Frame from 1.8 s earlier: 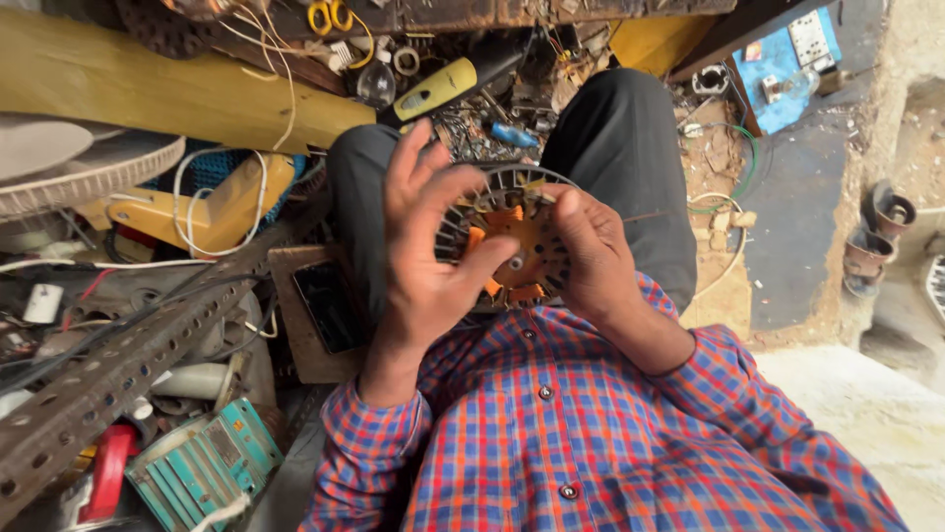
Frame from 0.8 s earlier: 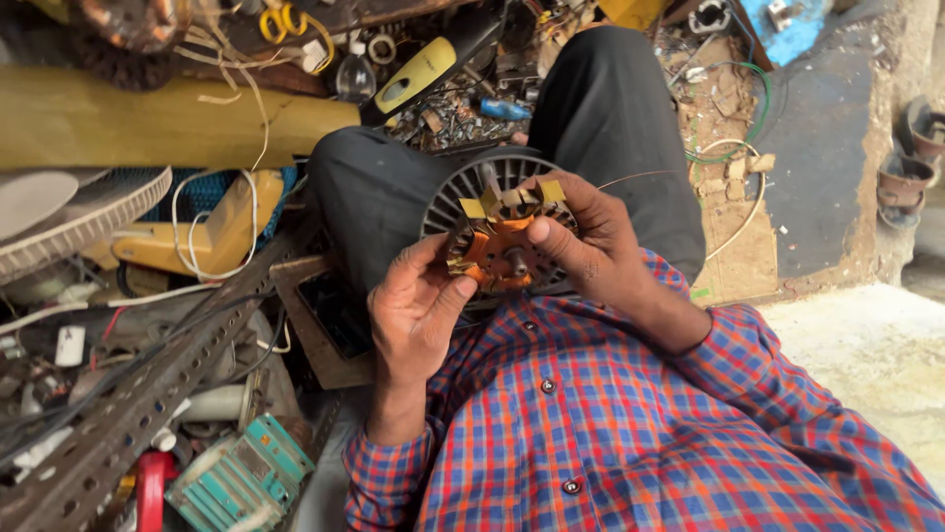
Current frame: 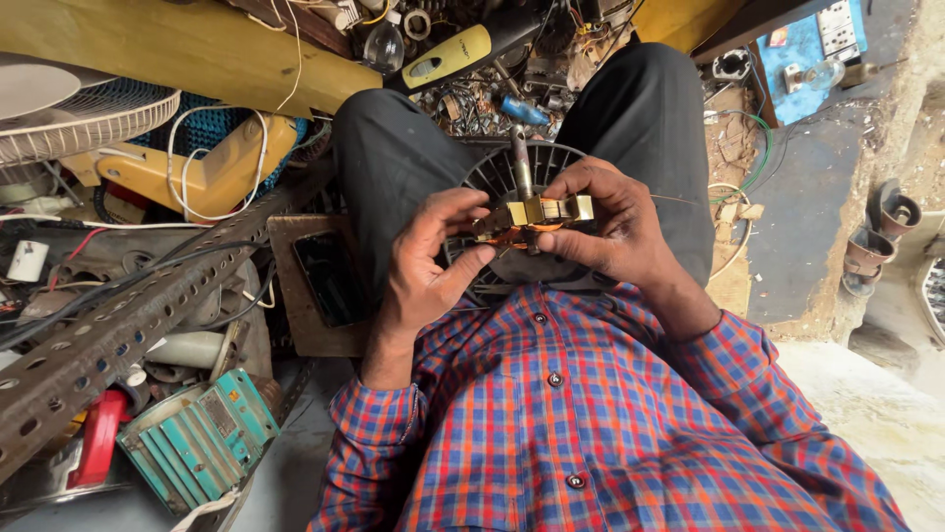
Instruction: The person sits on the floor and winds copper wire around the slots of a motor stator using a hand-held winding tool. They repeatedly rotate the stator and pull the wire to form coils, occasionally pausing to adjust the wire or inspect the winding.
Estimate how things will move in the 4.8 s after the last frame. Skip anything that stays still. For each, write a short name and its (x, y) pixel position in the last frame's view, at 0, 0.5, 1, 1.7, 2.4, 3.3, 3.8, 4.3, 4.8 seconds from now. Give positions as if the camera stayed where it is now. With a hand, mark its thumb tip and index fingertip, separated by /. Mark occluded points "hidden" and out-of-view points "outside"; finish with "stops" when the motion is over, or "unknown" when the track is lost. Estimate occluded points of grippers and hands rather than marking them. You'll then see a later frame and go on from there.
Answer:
thin copper wire: (669, 198) (575, 199) (548, 129) (526, 238) (550, 130) hidden hidden hidden (550, 117)
left hand: (490, 245)/(479, 197) (539, 231)/(535, 213) (550, 143)/(534, 136) (525, 172)/(522, 160) (564, 151)/(545, 133) (540, 239)/(540, 225) (528, 171)/(527, 150) (544, 163)/(540, 151) (546, 142)/(530, 131)
right hand: (546, 242)/(552, 206) (580, 218)/(571, 198) (566, 151)/(561, 134) (563, 262)/(542, 241) (578, 139)/(582, 138) (614, 196)/(599, 188) (595, 276)/(582, 264) (559, 216)/(568, 208) (563, 115)/(563, 112)

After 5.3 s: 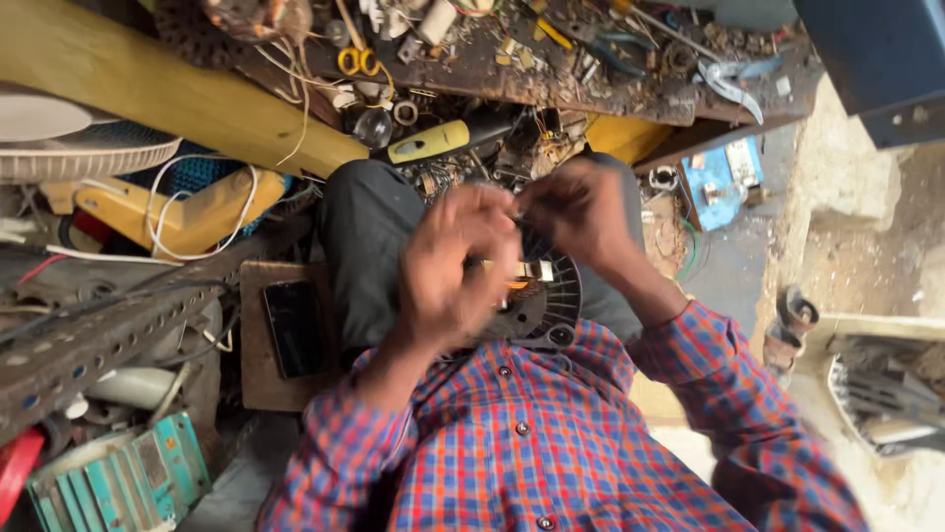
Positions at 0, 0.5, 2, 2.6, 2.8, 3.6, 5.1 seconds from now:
thin copper wire: (518, 207) (532, 225) hidden (533, 225) (536, 236) (545, 279) hidden
left hand: (507, 252)/(504, 244) (508, 308)/(514, 297) (522, 238)/(516, 224) (519, 234)/(511, 218) (511, 273)/(522, 262) (512, 305)/(505, 299) (502, 289)/(508, 291)
right hand: (531, 207)/(528, 194) (547, 239)/(547, 227) (533, 259)/(522, 240) (531, 231)/(534, 222) (550, 326)/(545, 320) (567, 297)/(563, 282) (538, 237)/(538, 224)

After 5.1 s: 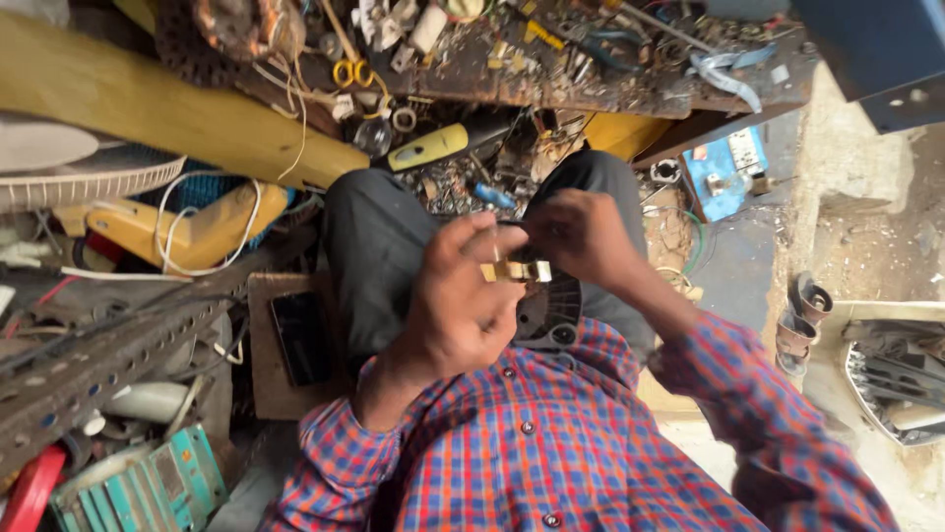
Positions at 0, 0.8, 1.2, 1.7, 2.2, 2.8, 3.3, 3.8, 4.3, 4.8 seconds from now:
motor stator with copper coils and shaft: (508, 273) (501, 281) (510, 277) (487, 279) (499, 282) (512, 277) (508, 277) (503, 278) (498, 283) (509, 277)
thin copper wire: hidden (525, 193) hidden hidden hidden hidden hidden hidden (533, 238) (524, 187)
left hand: (502, 294)/(508, 296) (515, 222)/(499, 212) (489, 306)/(506, 291) (488, 322)/(485, 311) (493, 308)/(489, 306) (508, 308)/(511, 306) (512, 292)/(515, 273) (516, 234)/(520, 225) (527, 244)/(516, 230) (523, 235)/(515, 225)
right hand: (538, 239)/(537, 226) (534, 187)/(535, 187) (550, 304)/(549, 294) (533, 273)/(522, 264) (509, 209)/(518, 208) (535, 252)/(534, 239) (570, 296)/(575, 286) (540, 334)/(534, 326) (528, 251)/(536, 242) (530, 187)/(536, 181)

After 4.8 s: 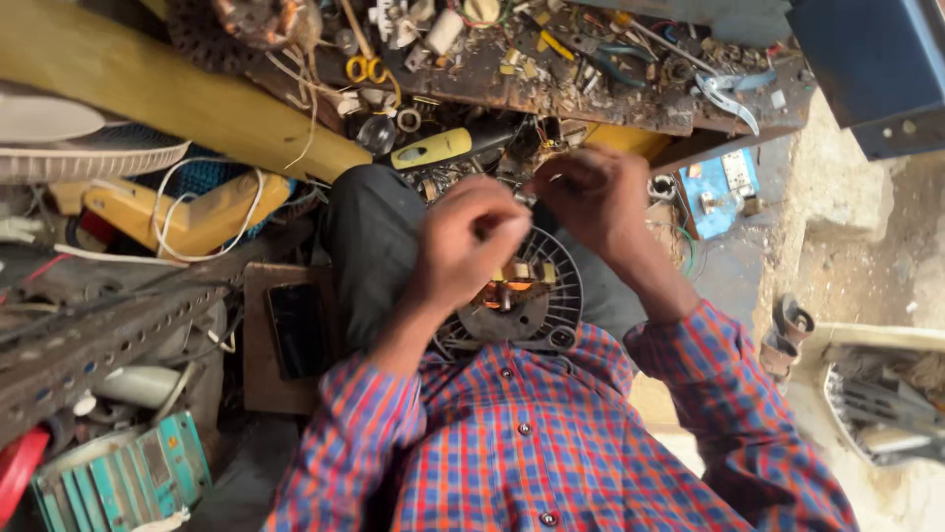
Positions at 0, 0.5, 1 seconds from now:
left hand: (526, 240)/(518, 230) (518, 297)/(521, 297) (524, 310)/(525, 297)
right hand: (533, 194)/(540, 188) (540, 231)/(541, 222) (601, 264)/(593, 260)

